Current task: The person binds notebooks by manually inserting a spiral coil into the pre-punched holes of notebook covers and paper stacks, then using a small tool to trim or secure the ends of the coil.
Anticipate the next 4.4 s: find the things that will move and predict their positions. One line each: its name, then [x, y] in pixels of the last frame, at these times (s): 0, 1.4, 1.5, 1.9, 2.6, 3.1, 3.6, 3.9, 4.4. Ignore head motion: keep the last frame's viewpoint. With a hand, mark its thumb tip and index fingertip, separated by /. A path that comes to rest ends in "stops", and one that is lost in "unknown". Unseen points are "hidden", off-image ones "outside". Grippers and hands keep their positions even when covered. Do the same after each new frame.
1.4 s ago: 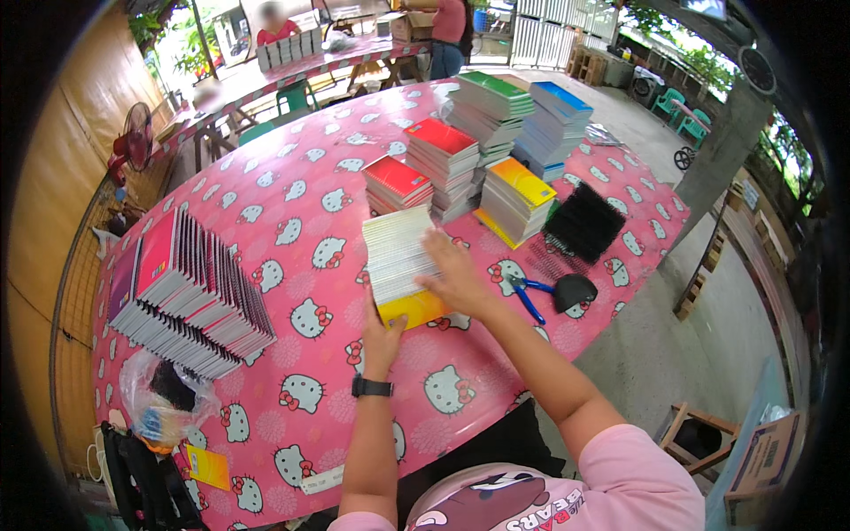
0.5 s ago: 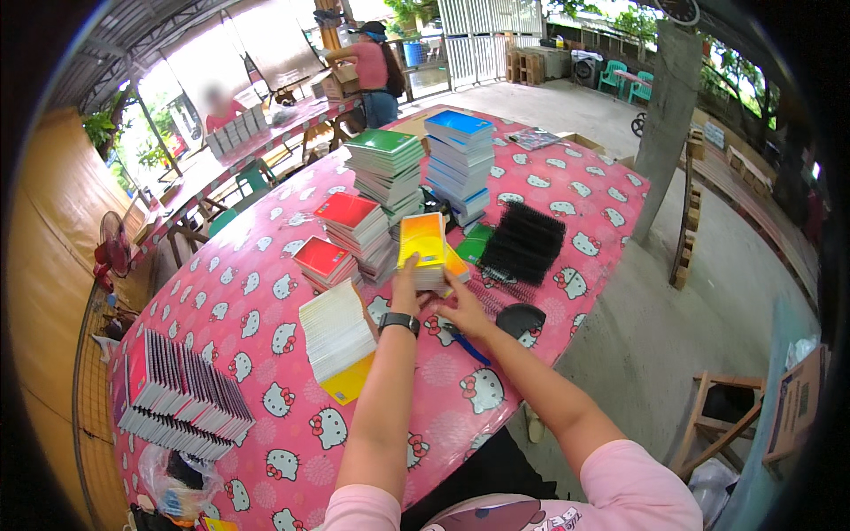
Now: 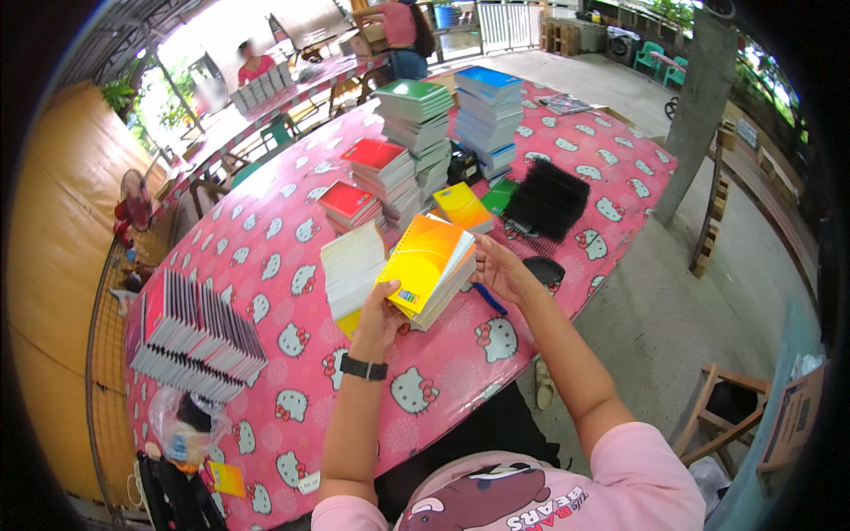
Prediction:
large batch of unbound yellow notebooks: [428, 268] [381, 347] [378, 350] [385, 357] [376, 345] [358, 345] [351, 337] stops
left hand: [392, 281]/[404, 271] [355, 382]/[366, 358] [353, 384]/[365, 359] [375, 387]/[382, 364] [375, 368]/[356, 324] [342, 344]/[325, 320] [372, 358]/[339, 337] [364, 360]/[340, 339] [360, 360]/[337, 339]
right hand: [484, 238]/[462, 236] [415, 341]/[420, 327] [413, 344]/[417, 330] [409, 358]/[414, 336] [493, 321]/[484, 302] [397, 344]/[370, 321] [492, 208]/[508, 199] [468, 209]/[479, 212] [457, 214]/[465, 217]

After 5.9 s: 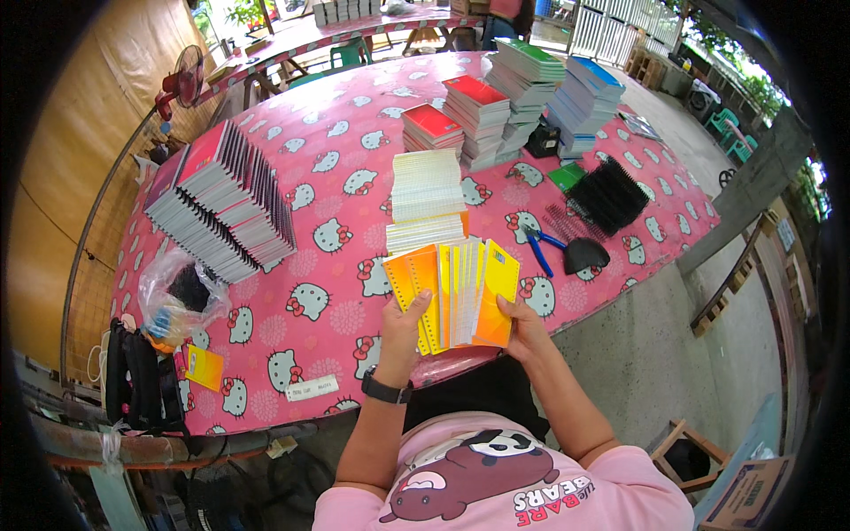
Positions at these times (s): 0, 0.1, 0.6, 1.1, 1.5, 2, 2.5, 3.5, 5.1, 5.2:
small batch of unbound yellow notebooks: [452, 295] [449, 296] [468, 326] [436, 283] stops
left hand: [428, 293]/[429, 284] [413, 294]/[415, 283] [435, 284]/[446, 258] [417, 333]/[368, 264] [437, 342]/[385, 298] [405, 336]/[360, 298] [374, 474]/[382, 475] [356, 485]/[353, 481] [443, 306]/[446, 287] [443, 306]/[445, 289]
right hand: [498, 299]/[480, 286] [506, 300]/[491, 285] [505, 344]/[471, 325] [449, 316]/[432, 286] [466, 271]/[486, 230] [502, 266]/[489, 252] [487, 278]/[480, 264] [477, 282]/[474, 270] [509, 280]/[501, 277] [512, 282]/[504, 277]

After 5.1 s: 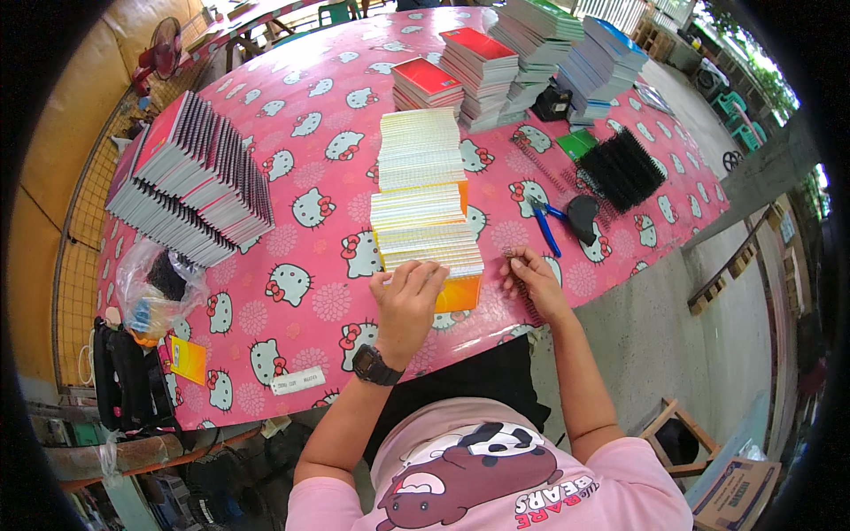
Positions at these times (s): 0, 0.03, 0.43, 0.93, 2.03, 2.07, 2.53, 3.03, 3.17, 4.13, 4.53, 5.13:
black curved rubber pad: [582, 216] [582, 216] [582, 216] [582, 216] [584, 214] [582, 214] [525, 251] [517, 249] [510, 248] [496, 317] [478, 337] [483, 333]
yellow-orange notebook: [438, 292] [440, 293] [438, 311] [439, 310] [429, 317] [426, 319] [433, 328] [434, 327] [429, 326] [446, 335] stops
black spiral coil: [523, 289] [527, 292] [512, 306] [506, 309] [504, 329] [502, 330] [505, 347] [509, 349] [509, 344] [512, 353] [500, 357] [482, 354]
left hand: [440, 290]/[444, 269] [440, 290]/[442, 272] [451, 319]/[450, 307] [451, 318]/[448, 307] [474, 332]/[473, 316] [471, 332]/[471, 317] [471, 348]/[474, 335] [477, 346]/[471, 330] [474, 349]/[466, 331] [461, 345]/[446, 336] [460, 351]/[446, 340] [450, 348]/[409, 315]
right hand: [514, 260]/[505, 255] [517, 262]/[508, 255] [511, 315]/[502, 296] [508, 319]/[496, 305] [574, 226]/[595, 213] [574, 227]/[593, 215] [551, 269]/[537, 258] [503, 262]/[518, 239] [497, 259]/[512, 236] [525, 343]/[499, 329] [515, 348]/[488, 335] [507, 346]/[479, 335]

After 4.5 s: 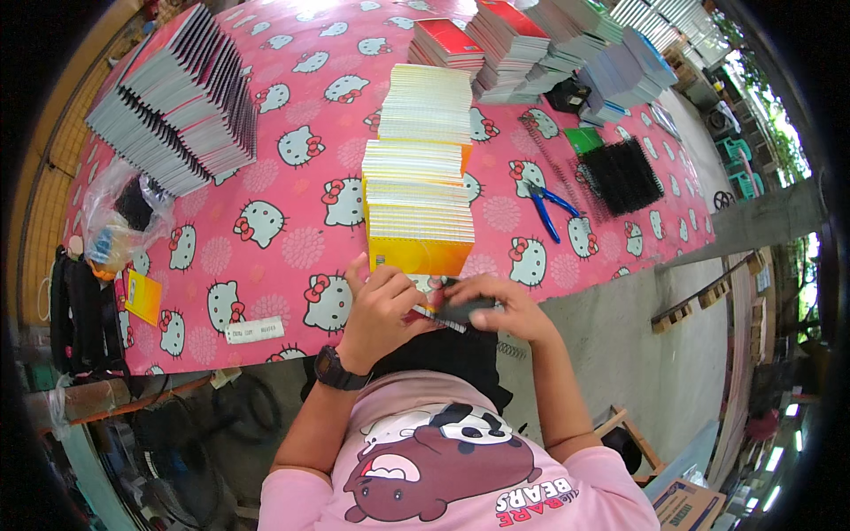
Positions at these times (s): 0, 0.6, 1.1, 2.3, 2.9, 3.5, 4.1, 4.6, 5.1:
black curved rubber pad: [464, 307] [470, 303] [454, 313] [522, 234] stops
yellow-orange notebook: [417, 309] [418, 305] [430, 318] [428, 297] [417, 315] [242, 251] stops
yellow-orange notebook: [421, 256] [421, 256] [421, 256] [421, 256] [421, 256] [419, 256] [398, 283] [399, 286] [407, 294]
black spiral coil: [478, 333] [459, 326] [459, 337] [436, 297] [410, 308] [220, 248] stops
left hand: [432, 320]/[421, 305] [421, 315]/[384, 273] [428, 327]/[399, 298] [435, 303]/[417, 289] [421, 311]/[412, 303] [229, 276]/[210, 275] [381, 298]/[365, 264] [403, 298]/[419, 287] [421, 303]/[422, 288]
right hand: [496, 325]/[468, 307] [489, 322]/[459, 306] [469, 323]/[441, 305] [432, 307]/[434, 282] [420, 308]/[429, 295] [448, 255]/[449, 226] [424, 275]/[429, 258] [538, 191]/[541, 180] [590, 175]/[598, 153]

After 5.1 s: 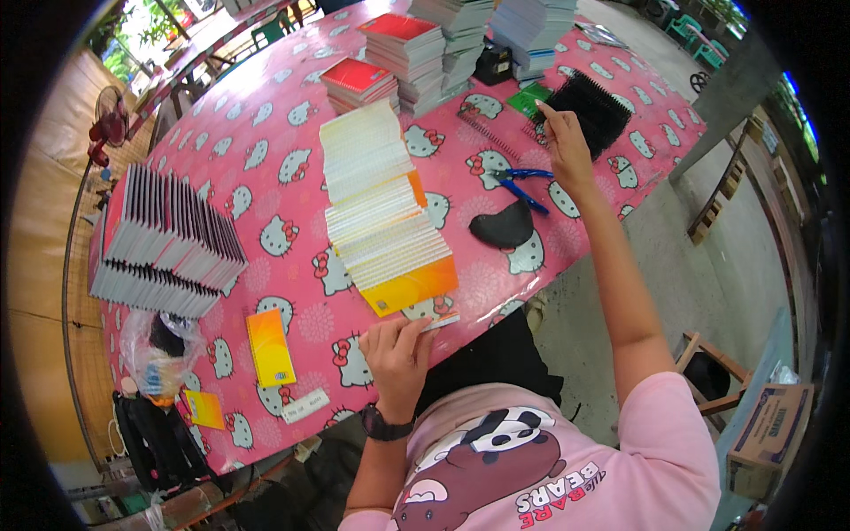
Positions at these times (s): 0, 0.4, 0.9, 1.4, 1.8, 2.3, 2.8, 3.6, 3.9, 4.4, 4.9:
black curved rubber pad: [502, 227] [502, 227] [502, 227] [502, 227] [498, 225] [489, 324] [475, 325] [450, 328] [450, 313] [443, 315] [430, 323]
yellow-orange notebook: [414, 331] [414, 332] [414, 330] [409, 333] [411, 327] [428, 330] [422, 334] [414, 338] [429, 329] [443, 324] [444, 330]
black spiral coil: [545, 135] [479, 305] [477, 318] [485, 320] [484, 325] [491, 334] [478, 338] [452, 347] [448, 335] stops
left hand: [431, 333]/[425, 321] [432, 333]/[428, 322] [432, 334]/[425, 322] [458, 338]/[452, 324] [461, 331]/[454, 318] [450, 338]/[437, 332] [451, 338]/[435, 313] [410, 341]/[377, 314] [404, 332]/[392, 315] [404, 331]/[398, 314] [404, 332]/[399, 316]
right hand: [542, 135]/[538, 110] [483, 315]/[465, 302] [477, 325]/[462, 315] [496, 250]/[513, 216] [486, 245]/[517, 211] [515, 327]/[482, 313] [481, 318]/[466, 311] [460, 327]/[447, 314] [462, 322]/[445, 311] [448, 319]/[437, 306] [442, 313]/[429, 306]

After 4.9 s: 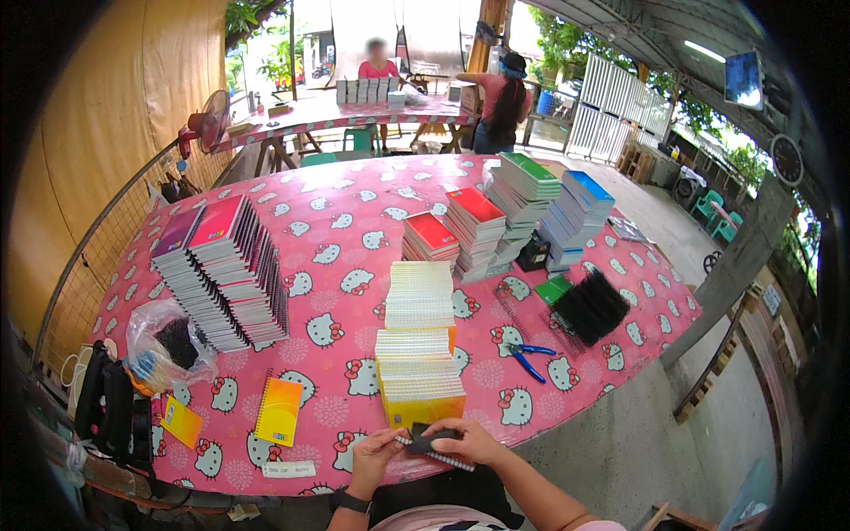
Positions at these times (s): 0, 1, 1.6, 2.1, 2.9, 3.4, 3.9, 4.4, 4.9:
black curved rubber pad: [432, 439] [519, 392] [519, 392] [499, 394] [515, 390] stops
yellow-orange notebook: [434, 453] [420, 447] [422, 455] [353, 464] [293, 416] stops
yellow-orange notebook: [425, 410] [425, 410] [425, 410] [425, 410] [419, 406] [414, 428] [416, 433] [414, 437] [421, 435]
black spiral coil: [440, 457] [412, 436] [415, 440] [363, 458] [309, 423] stops
black spiral coil: [509, 313] [509, 313] [509, 313] [509, 313] [509, 313] [509, 313] [508, 304] [494, 351] [473, 440]
left hand: [400, 445]/[401, 431] [412, 443]/[411, 434] [414, 445]/[408, 440] [321, 434]/[329, 430] [382, 410]/[380, 385] [397, 438]/[382, 416] [419, 441]/[429, 433] [434, 444]/[435, 436] [437, 441]/[437, 434]
right hand: [440, 437]/[429, 430] [416, 442]/[421, 433] [418, 445]/[421, 439] [501, 405]/[506, 384] [446, 400]/[446, 386] [433, 426]/[435, 417] [506, 310]/[508, 301] [481, 350]/[472, 334] [470, 443]/[465, 434]

